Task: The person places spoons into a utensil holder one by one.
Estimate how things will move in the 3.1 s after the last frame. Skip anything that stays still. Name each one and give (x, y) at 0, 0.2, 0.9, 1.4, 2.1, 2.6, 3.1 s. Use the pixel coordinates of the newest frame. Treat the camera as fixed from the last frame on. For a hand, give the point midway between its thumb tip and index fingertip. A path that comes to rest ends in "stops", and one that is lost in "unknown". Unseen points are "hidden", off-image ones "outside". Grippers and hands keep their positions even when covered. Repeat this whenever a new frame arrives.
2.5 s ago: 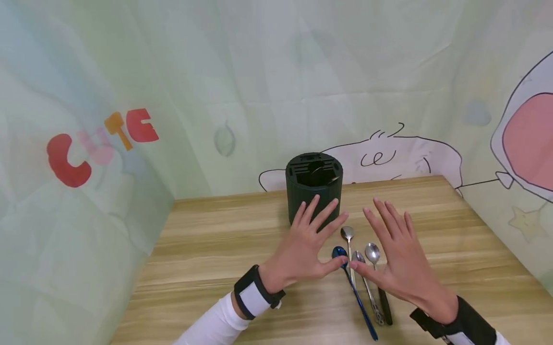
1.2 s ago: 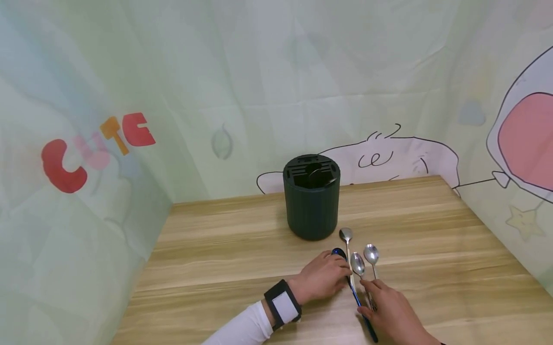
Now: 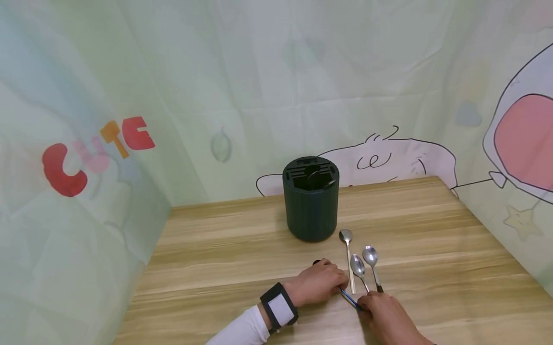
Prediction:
blue long-handled spoon: (344, 294) (344, 291) (349, 264) (342, 254) (327, 256) (324, 255) (322, 234)
left hand: (330, 288) (329, 285) (318, 225) (323, 239) (319, 245) (314, 248) (313, 235)
right hand: (350, 312) (349, 310) (345, 277) (334, 269) (327, 251) (312, 243) (311, 224)

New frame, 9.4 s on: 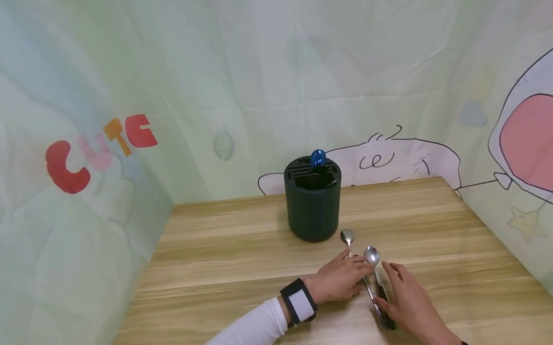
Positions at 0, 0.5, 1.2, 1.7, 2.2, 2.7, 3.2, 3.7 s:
ornate silver spoon: (368, 289) (366, 292) (365, 299) (368, 291) (366, 263) (352, 257) (344, 248) (338, 224)
slim spoon with pale gold handle: (350, 251) (350, 251) (339, 258) (339, 271) stops
left hand: (356, 278) (351, 286) (348, 291) (354, 285) (330, 223) (342, 252) (335, 244) (326, 223)
right hand: (364, 279) (359, 301) (360, 306) (365, 298) (359, 273) (342, 267) (339, 240) (327, 215)

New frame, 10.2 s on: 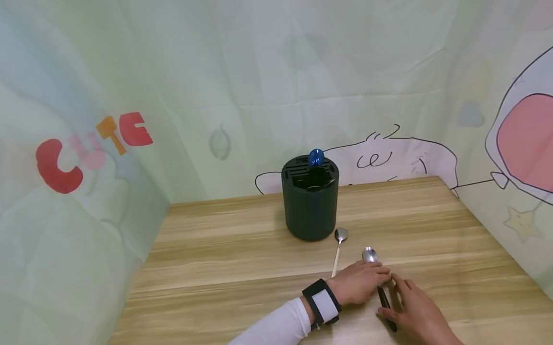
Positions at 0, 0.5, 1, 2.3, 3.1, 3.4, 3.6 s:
black-handled silver spoon: (379, 288) (382, 290) (377, 293) (369, 267) (364, 260) (357, 252) (349, 232)
left hand: (370, 281) (369, 288) (362, 288) (358, 260) (353, 256) (346, 248) (340, 234)
right hand: (371, 289) (379, 304) (376, 305) (358, 278) (350, 240) (343, 236) (337, 223)

